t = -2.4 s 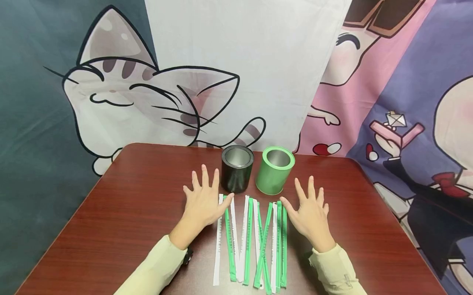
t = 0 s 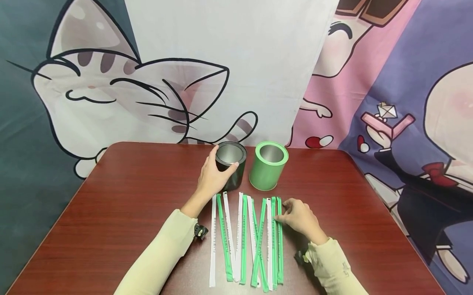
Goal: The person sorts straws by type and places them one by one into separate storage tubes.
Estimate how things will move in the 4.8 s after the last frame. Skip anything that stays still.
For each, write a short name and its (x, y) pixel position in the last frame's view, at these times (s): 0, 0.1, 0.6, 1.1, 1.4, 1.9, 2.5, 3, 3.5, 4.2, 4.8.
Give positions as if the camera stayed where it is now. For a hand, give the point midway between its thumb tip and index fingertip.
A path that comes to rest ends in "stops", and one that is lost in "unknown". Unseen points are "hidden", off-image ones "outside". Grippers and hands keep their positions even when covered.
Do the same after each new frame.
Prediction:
green wrapped straw: (280, 240) (283, 240) (290, 239) (286, 221) (284, 205) (287, 162) (285, 144) (270, 146) (244, 154) stops
right hand: (279, 214) (280, 214) (283, 213) (283, 200) (287, 185) (297, 151) (296, 136) (280, 141) (267, 149) (271, 176) (274, 191)

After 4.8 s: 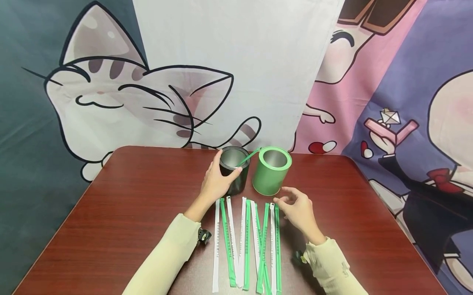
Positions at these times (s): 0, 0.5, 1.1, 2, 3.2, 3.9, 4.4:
green wrapped straw: (278, 248) (278, 248) (279, 247) (287, 235) (283, 153) (267, 154) (248, 160)
right hand: (277, 195) (278, 207) (277, 213) (281, 204) (299, 148) (282, 151) (268, 161)

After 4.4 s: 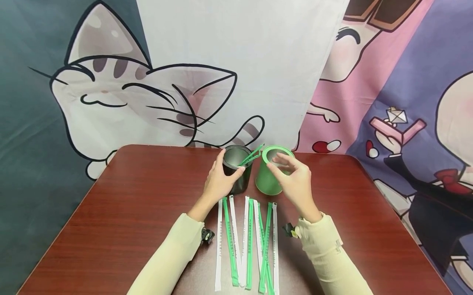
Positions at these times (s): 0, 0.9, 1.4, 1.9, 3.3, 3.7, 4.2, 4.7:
white wrapped straw: (276, 249) (276, 249) (276, 249) (276, 249) (286, 233) (281, 201) (283, 165) (283, 152)
right hand: (271, 161) (277, 194) (275, 206) (275, 213) (284, 201) (289, 180) (299, 157) (301, 149)

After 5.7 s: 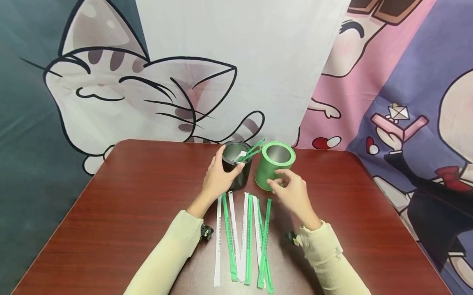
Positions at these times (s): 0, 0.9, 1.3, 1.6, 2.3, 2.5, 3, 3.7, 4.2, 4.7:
green wrapped straw: (265, 243) (265, 243) (266, 243) (280, 245) (282, 230) (281, 225) (278, 199) (283, 153) (281, 149) (258, 159)
right hand: (270, 177) (268, 201) (268, 203) (272, 205) (274, 194) (274, 190) (287, 171) (306, 144) (308, 141) (277, 148)

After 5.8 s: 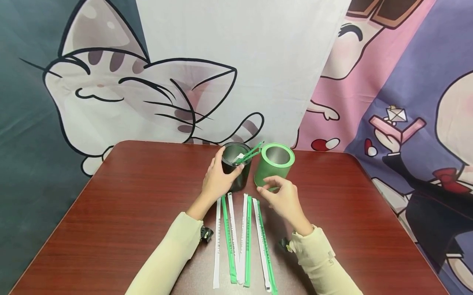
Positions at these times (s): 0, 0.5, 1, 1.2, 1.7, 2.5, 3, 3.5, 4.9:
green wrapped straw: (267, 247) (267, 247) (267, 247) (266, 247) (271, 247) (275, 228) (278, 188) (283, 164) (278, 154)
right hand: (260, 186) (257, 195) (257, 205) (256, 207) (258, 210) (260, 200) (274, 176) (298, 161) (297, 150)

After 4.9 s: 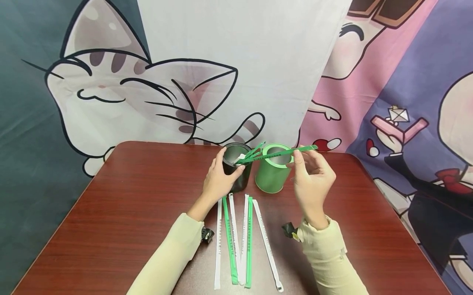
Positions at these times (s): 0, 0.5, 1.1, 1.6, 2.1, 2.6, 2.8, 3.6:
green wrapped straw: (279, 154) (259, 161) (250, 157) hidden hidden hidden hidden hidden
right hand: (298, 151) (279, 151) (268, 171) (263, 185) (259, 195) (257, 201) (257, 207) (261, 206)

